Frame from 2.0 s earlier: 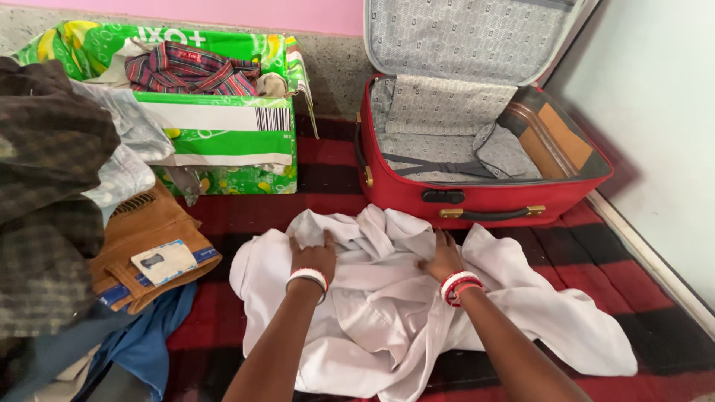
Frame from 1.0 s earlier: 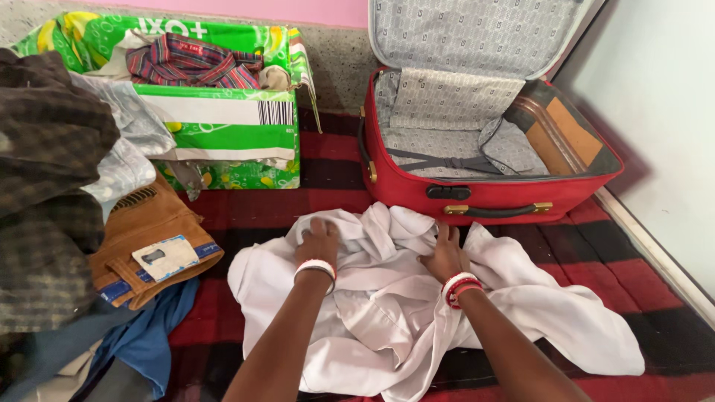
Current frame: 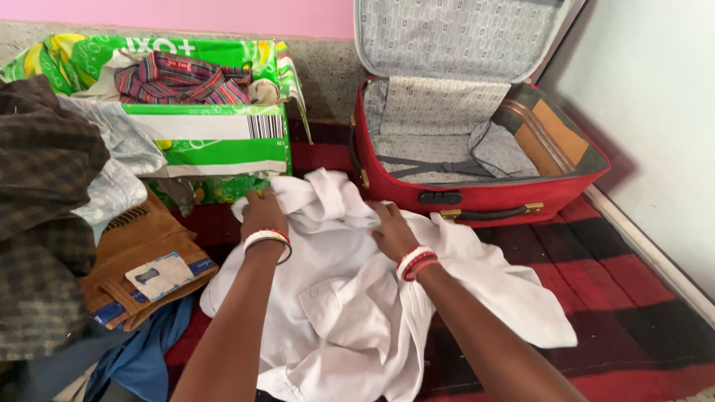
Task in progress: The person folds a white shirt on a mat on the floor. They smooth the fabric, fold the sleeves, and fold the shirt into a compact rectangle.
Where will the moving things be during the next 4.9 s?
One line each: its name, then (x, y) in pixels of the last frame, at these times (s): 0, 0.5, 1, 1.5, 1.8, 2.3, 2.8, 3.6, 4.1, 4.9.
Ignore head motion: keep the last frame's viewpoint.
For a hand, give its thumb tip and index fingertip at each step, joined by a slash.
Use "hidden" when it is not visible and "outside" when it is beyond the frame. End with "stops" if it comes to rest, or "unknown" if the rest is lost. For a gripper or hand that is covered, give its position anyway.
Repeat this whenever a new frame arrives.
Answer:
white shirt: (360, 285) (369, 283) (369, 275) (368, 277) (373, 269) (375, 286) (374, 293) (376, 304) (372, 284) (372, 285)
left hand: (275, 212)/(267, 198) (350, 270)/(336, 240) (421, 325)/(396, 281) (383, 338)/(388, 321) (341, 286)/(344, 282) (353, 328)/(355, 321) (355, 329)/(352, 313) (354, 323)/(351, 313) (319, 300)/(303, 287) (308, 308)/(302, 319)
right hand: (372, 234)/(372, 205) (412, 259)/(405, 244) (465, 318)/(461, 282) (489, 318)/(484, 305) (517, 300)/(508, 299) (478, 326)/(468, 322) (408, 333)/(405, 322) (437, 280)/(449, 278) (387, 291)/(392, 260) (440, 327)/(439, 311)

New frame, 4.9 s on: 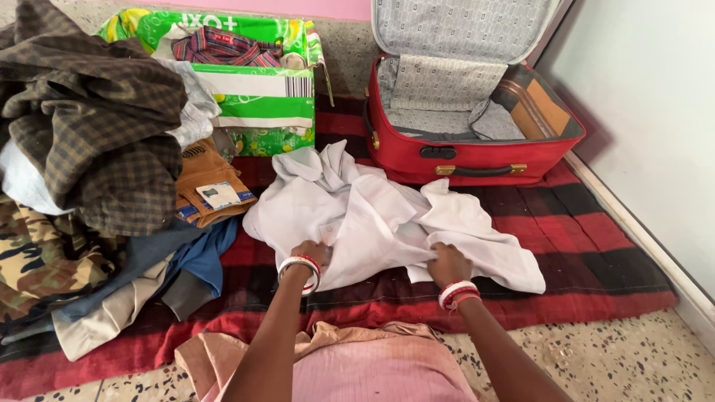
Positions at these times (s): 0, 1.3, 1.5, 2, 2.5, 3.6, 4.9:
left hand: (325, 242)/(319, 254) (336, 261)/(342, 256) (340, 267)/(342, 267) (353, 231)/(355, 227) (367, 166)/(360, 146) (379, 235)/(392, 240) (353, 192)/(332, 165)
right hand: (432, 258)/(432, 247) (379, 249)/(393, 243) (373, 242)/(370, 240) (403, 237)/(390, 223) (396, 237)/(389, 237) (413, 225)/(404, 219) (404, 194)/(420, 179)

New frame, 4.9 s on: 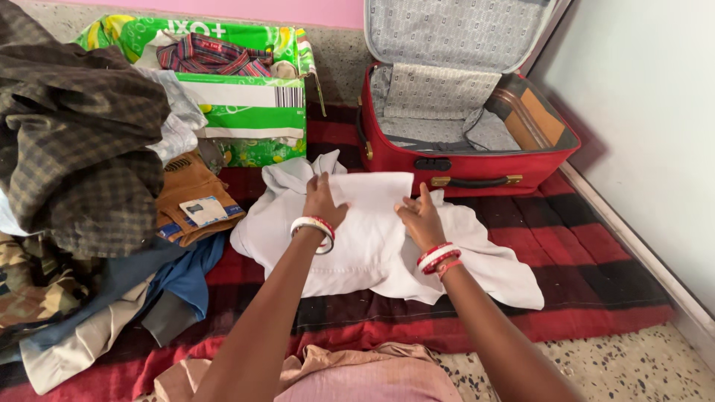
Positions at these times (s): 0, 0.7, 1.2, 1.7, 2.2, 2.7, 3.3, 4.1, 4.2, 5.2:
left hand: (346, 204)/(324, 176) (329, 277)/(337, 261) (295, 277)/(296, 266) (359, 292)/(370, 270) (366, 317)/(360, 268) (358, 290)/(362, 273) (361, 257)/(360, 255) (347, 265)/(349, 255) (347, 264)/(349, 258) (403, 275)/(406, 266)
right hand: (399, 207)/(415, 190) (414, 307)/(389, 279) (413, 299)/(393, 277) (472, 297)/(457, 275) (475, 279)/(462, 274) (493, 291)/(490, 292) (449, 268)/(441, 263) (486, 291)/(478, 279) (490, 290)/(481, 280) (489, 267)/(480, 264)

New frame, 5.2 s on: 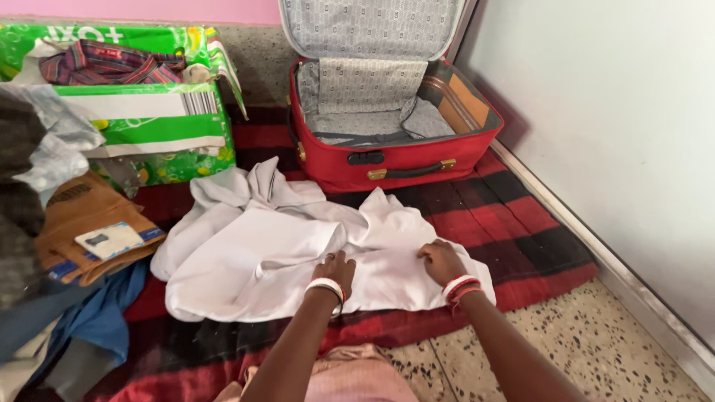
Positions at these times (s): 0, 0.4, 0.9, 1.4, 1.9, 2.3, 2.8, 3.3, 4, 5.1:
white shirt: (320, 250) (320, 248) (310, 254) (314, 257) (310, 254) (322, 252) (326, 248) (331, 249) (337, 251) (332, 249)
left hand: (344, 278)/(347, 268) (350, 283)/(345, 245) (345, 287)/(336, 229) (347, 276)/(349, 231) (359, 277)/(359, 265) (345, 287)/(346, 273) (301, 264)/(303, 260) (307, 291)/(302, 266) (306, 303)/(315, 293) (270, 243)/(251, 233)
right hand: (430, 259)/(421, 256) (382, 242)/(382, 216) (422, 193)/(425, 194) (448, 217)/(446, 215) (438, 250)/(453, 248) (452, 254)/(464, 238) (410, 259)/(410, 255) (379, 272)/(380, 257) (432, 286)/(414, 278) (320, 247)/(329, 251)

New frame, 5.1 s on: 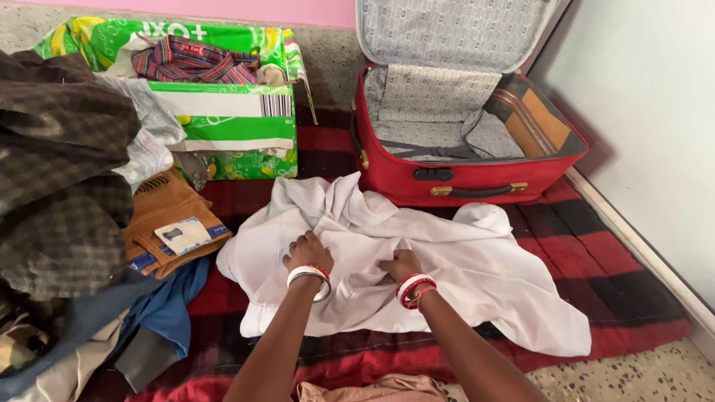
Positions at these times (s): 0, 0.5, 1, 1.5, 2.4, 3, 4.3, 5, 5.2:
left hand: (329, 249)/(310, 238) (337, 217)/(332, 231) (330, 209)/(312, 187) (295, 262)/(292, 259) (292, 301)/(307, 270) (289, 288)/(287, 278) (266, 246)/(269, 241) (274, 288)/(283, 273) (263, 266)/(272, 254)
right hand: (377, 258)/(385, 263) (403, 187)/(396, 186) (395, 207)/(407, 199) (379, 269)/(394, 260) (409, 327)/(393, 307) (432, 323)/(423, 317) (400, 301)/(388, 295) (398, 335)/(376, 325) (409, 295)/(393, 284)

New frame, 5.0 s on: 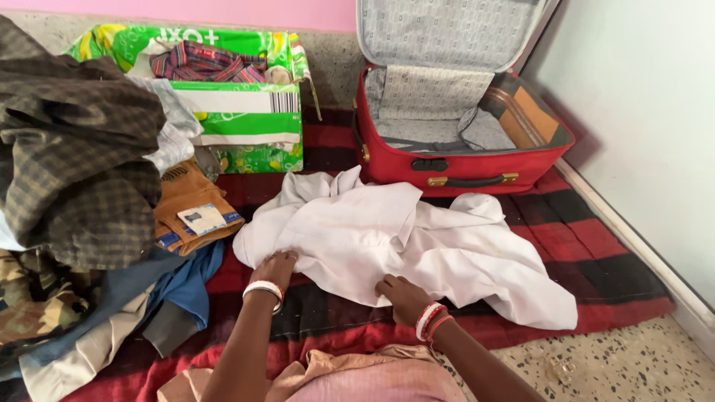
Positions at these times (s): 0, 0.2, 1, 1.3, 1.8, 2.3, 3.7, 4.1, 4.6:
white shirt: (395, 246) (397, 233) (388, 242) (389, 237) (381, 237) (385, 240) (388, 244) (386, 241) (392, 244)
left hand: (287, 263)/(294, 251) (276, 243)/(285, 233) (374, 305)/(382, 267) (378, 294)/(388, 276) (379, 294)/(388, 271) (385, 297)/(385, 278) (372, 266)/(356, 233) (362, 266)/(357, 244) (354, 204)/(348, 222)
right hand: (400, 305)/(379, 295) (409, 270)/(395, 260) (451, 292)/(438, 281) (492, 301)/(490, 280) (515, 257)/(510, 234) (498, 295)/(499, 284) (401, 193)/(406, 201) (396, 197)/(394, 196) (407, 198)/(395, 195)

